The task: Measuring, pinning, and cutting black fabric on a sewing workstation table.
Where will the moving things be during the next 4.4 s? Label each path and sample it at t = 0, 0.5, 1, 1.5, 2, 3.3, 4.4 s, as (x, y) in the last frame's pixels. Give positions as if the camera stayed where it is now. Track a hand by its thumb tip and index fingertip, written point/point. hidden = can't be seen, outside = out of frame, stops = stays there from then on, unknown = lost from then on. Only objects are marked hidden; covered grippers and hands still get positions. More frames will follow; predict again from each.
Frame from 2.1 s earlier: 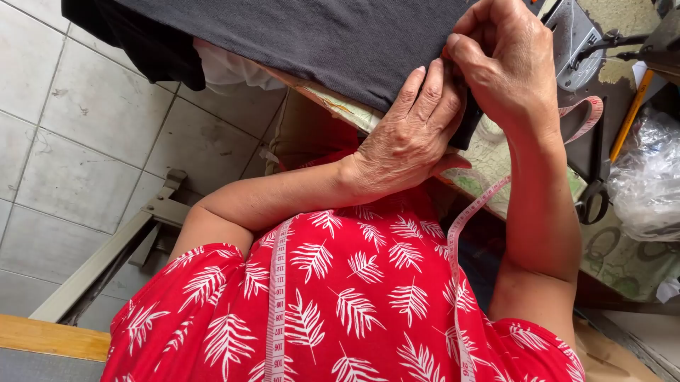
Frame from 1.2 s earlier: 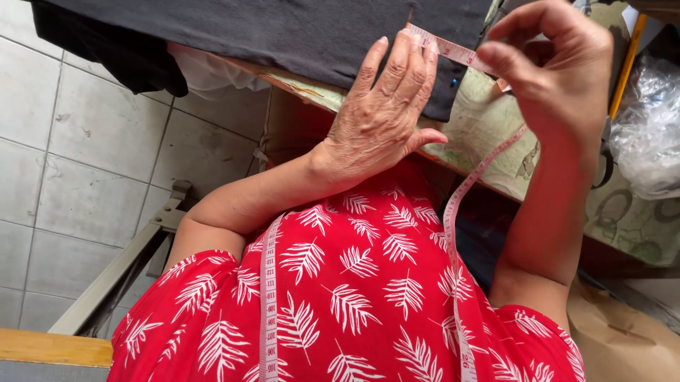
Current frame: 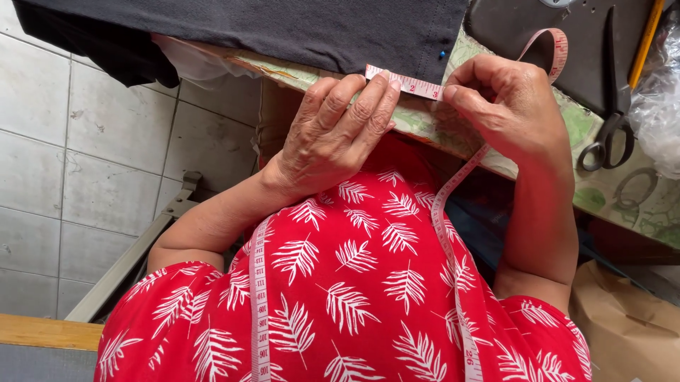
black fabric: (287, 27) (287, 27) (287, 27) (287, 27) (279, 18) outside outside
pink measuring tape: (473, 161) (473, 159) (480, 151) (450, 174) (440, 175) (468, 165) (481, 145)
left hand: (392, 116)/(394, 84) (387, 114)/(391, 85) (401, 130)/(389, 87) (377, 123)/(381, 87) (374, 125)/(385, 94) (348, 65)/(338, 58) (323, 144)/(314, 150)
right hand: (450, 93)/(448, 101) (452, 95)/(450, 102) (487, 51)/(489, 48) (390, 50)/(385, 50) (379, 51)/(384, 48) (438, 111)/(446, 81) outside

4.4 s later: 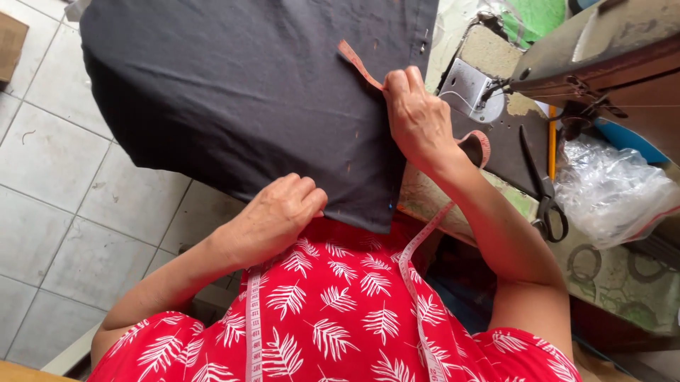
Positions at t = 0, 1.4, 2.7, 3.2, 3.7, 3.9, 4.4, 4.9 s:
black fabric: (260, 90) (247, 32) stops
pink measuring tape: (441, 215) (439, 212) (448, 187) (447, 187) (446, 186) (444, 186) (444, 179) (437, 184)
left hand: (319, 206)/(311, 211) (379, 8)/(355, 4) outside/(365, 1) unknown
right hand: (386, 90)/(394, 91) (436, 24)/(422, 25) (447, 16)/(449, 24) (452, 17)/(453, 25) (451, 17)/(452, 25) (450, 11)/(460, 13) outside outside

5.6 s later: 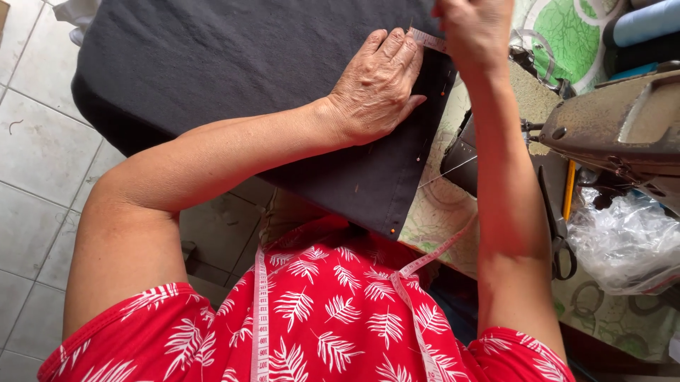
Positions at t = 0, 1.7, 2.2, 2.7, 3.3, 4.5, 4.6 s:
pink measuring tape: (455, 238) (451, 207) stops
right hand: outside/(454, 6) outside/(527, 7) outside/(522, 5) outside stops

